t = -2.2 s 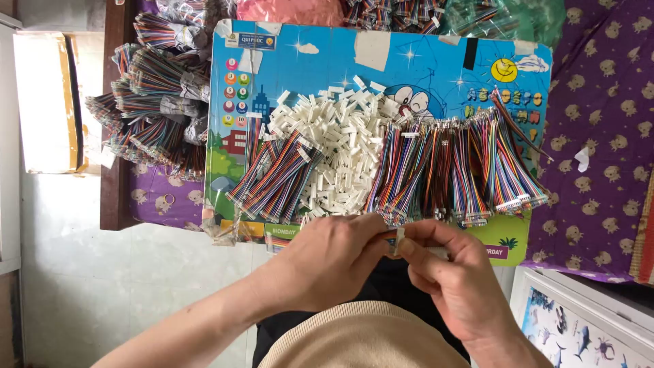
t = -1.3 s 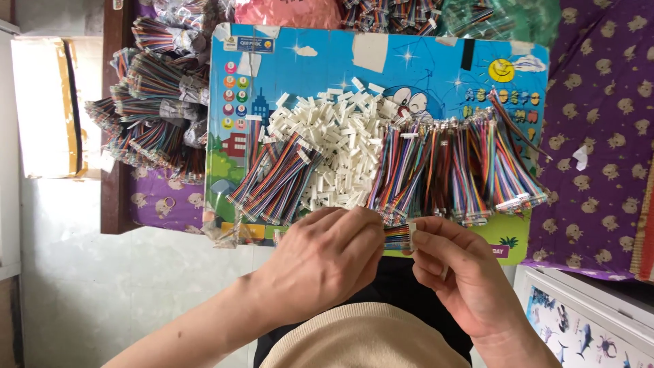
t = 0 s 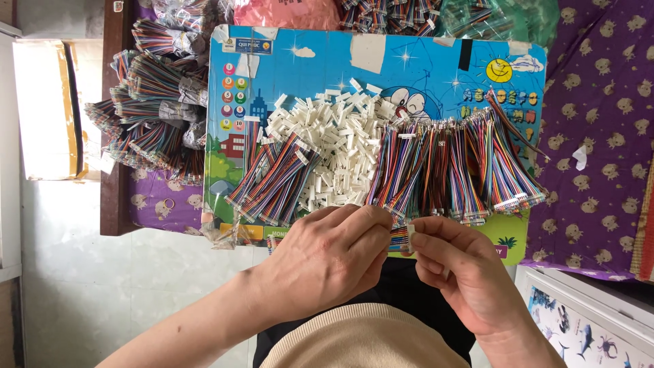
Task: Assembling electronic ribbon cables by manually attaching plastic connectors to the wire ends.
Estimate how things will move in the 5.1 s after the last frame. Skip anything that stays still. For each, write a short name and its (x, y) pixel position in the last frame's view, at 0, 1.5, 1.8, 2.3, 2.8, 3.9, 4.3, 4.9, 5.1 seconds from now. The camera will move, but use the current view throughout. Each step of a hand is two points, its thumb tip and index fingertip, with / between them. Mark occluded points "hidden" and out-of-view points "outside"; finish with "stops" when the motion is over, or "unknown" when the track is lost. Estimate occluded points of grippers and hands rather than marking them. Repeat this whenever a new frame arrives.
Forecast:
rainbow ribbon cable: (395, 239) (374, 247) (274, 173) (262, 182) stops
rainbow ribbon cable: hidden hidden hidden (482, 181) (429, 203) (415, 203) (392, 231) (383, 275) (381, 276)
white plastic connector: (410, 237) (393, 246) (347, 208) (270, 146) stops
left hand: (387, 243)/(382, 240) (386, 254)/(366, 262) (308, 192)/(317, 190) (329, 186)/(331, 168) (432, 229)/(423, 244) (433, 240)/(447, 236) (394, 181)/(412, 172) (429, 250)/(431, 255) (427, 248)/(424, 257)
right hand: (414, 240)/(408, 230) (394, 255)/(390, 245) (434, 234)/(432, 229) (483, 212)/(487, 206) (466, 236)/(435, 248) (423, 267)/(423, 291) (402, 294)/(382, 300) (444, 216)/(461, 258) (439, 214)/(442, 249)

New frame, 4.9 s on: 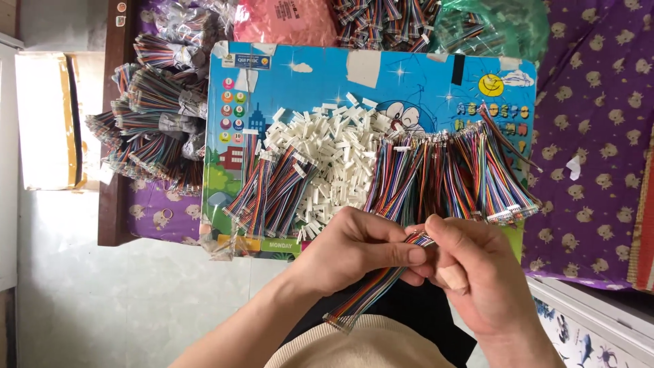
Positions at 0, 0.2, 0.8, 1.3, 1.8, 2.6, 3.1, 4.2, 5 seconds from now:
rainbow ribbon cable: (376, 282) (374, 283) (373, 283) (375, 288) (374, 277) (348, 291) (344, 302) (337, 291) (333, 287)
white plastic connector: hidden hidden hidden hidden hidden (405, 263) (407, 279) stops
left hand: (420, 257)/(422, 261) (418, 255)/(415, 264) (412, 255)/(413, 262) (411, 261)/(420, 264) (412, 245)/(415, 259) (392, 275)/(397, 284) (394, 291)/(398, 300) (388, 296)/(385, 303) (387, 291)/(381, 299)
right hand: (436, 224)/(452, 265) (430, 222)/(433, 256) (432, 224)/(451, 270) (438, 232)/(459, 302) (443, 222)/(449, 280) (417, 275)/(385, 245) (406, 276)/(386, 263) (415, 285)/(401, 274) (411, 288)/(403, 276)

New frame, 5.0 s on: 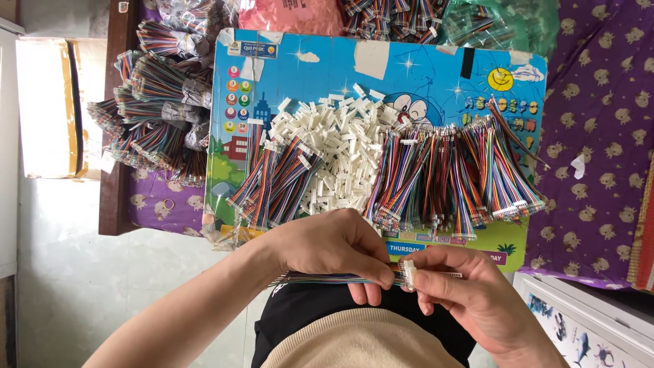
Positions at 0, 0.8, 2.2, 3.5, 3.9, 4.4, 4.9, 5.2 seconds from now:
rainbow ribbon cable: (335, 278) (389, 261) (377, 262) (371, 245) (372, 247) (361, 258) (375, 263) (344, 283)
white plastic connector: (408, 275) (400, 261) (407, 263) (402, 248) (402, 246) (393, 250) (395, 254) (396, 259)
left hand: (391, 282)/(384, 291) (386, 270)/(378, 285) (378, 247)/(371, 255) (384, 254)/(368, 256) (393, 263)/(391, 227) (375, 250)/(372, 255) (382, 248)/(380, 248) (378, 257)/(364, 266)
right hand: (414, 280)/(406, 268) (401, 269)/(399, 263) (407, 267)/(408, 263) (403, 257)/(399, 241) (405, 253)/(401, 240) (397, 259)/(390, 253) (397, 259)/(401, 266) (398, 262)/(399, 273)

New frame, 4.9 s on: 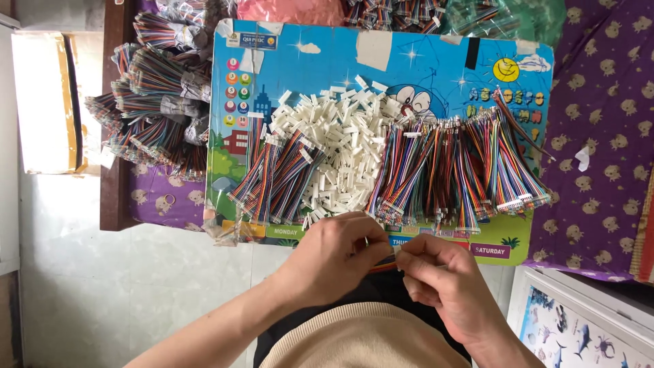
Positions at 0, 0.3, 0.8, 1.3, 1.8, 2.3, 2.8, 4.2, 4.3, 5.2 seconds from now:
rainbow ribbon cable: (376, 266) (345, 286) (376, 253) (288, 192) stops
rainbow ribbon cable: hidden hidden hidden (411, 183) (419, 205) (380, 198) (370, 219) (381, 272) (379, 270) (357, 273)
white plastic connector: (396, 255) (397, 260) (387, 248) (300, 157) stops
left hand: (383, 249)/(382, 248) (379, 257)/(365, 267) (378, 246)/(364, 257) (347, 190)/(346, 176) (386, 217)/(401, 224) (397, 225)/(403, 231) (361, 167)/(381, 168) (424, 245)/(428, 258) (420, 244)/(423, 254) (398, 253)/(402, 261)
right hand: (399, 258)/(402, 266) (399, 261)/(401, 272) (393, 253)/(393, 264) (395, 203)/(402, 212) (425, 246)/(415, 257) (388, 256)/(410, 285) (388, 281)/(379, 298) (423, 216)/(407, 212) (435, 214)/(411, 222) (425, 245)/(412, 204)

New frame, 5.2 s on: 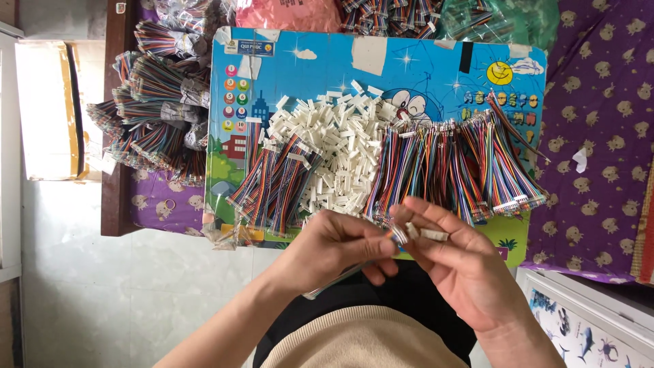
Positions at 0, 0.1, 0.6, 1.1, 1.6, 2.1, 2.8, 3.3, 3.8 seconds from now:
rainbow ribbon cable: (353, 271) (352, 278) (351, 289) (340, 281) (340, 278) (340, 275) (391, 263) (390, 258) (382, 245)
white plastic connector: (411, 231) (407, 242) (413, 264) (412, 265) (409, 267) (406, 268) (403, 262) (403, 257) (403, 247)
left hand: (392, 250)/(396, 258) (395, 261)/(398, 273) (401, 278)/(402, 289) (393, 283)/(390, 293) (391, 282)/(385, 291) (391, 279)/(381, 286) (393, 277)/(383, 283) (382, 261)/(373, 284) (385, 251)/(366, 262)
right hand: (420, 243)/(407, 203) (415, 248)/(400, 221) (407, 268)/(393, 243) (419, 265)/(401, 258) (417, 269)/(403, 263) (411, 273)/(401, 273) (404, 269)/(399, 268) (403, 264)/(400, 266) (407, 255)/(403, 240)

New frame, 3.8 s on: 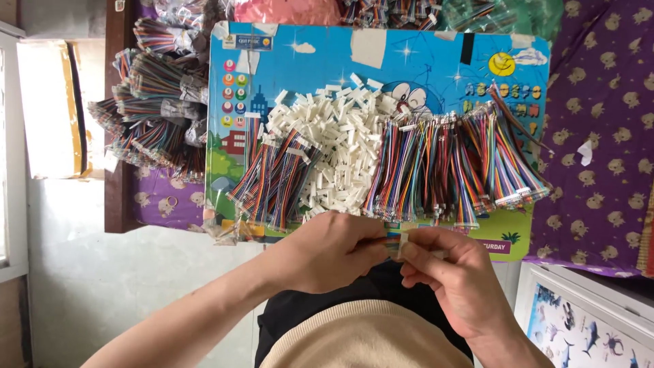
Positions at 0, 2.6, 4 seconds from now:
rainbow ribbon cable: (382, 242) (272, 199) (272, 199)
rainbow ribbon cable: hidden (365, 230) (375, 266)
white plastic connector: (404, 243) hidden (313, 176)
left hand: (385, 248)/(366, 259) (365, 177)/(381, 183) (411, 239)/(411, 249)

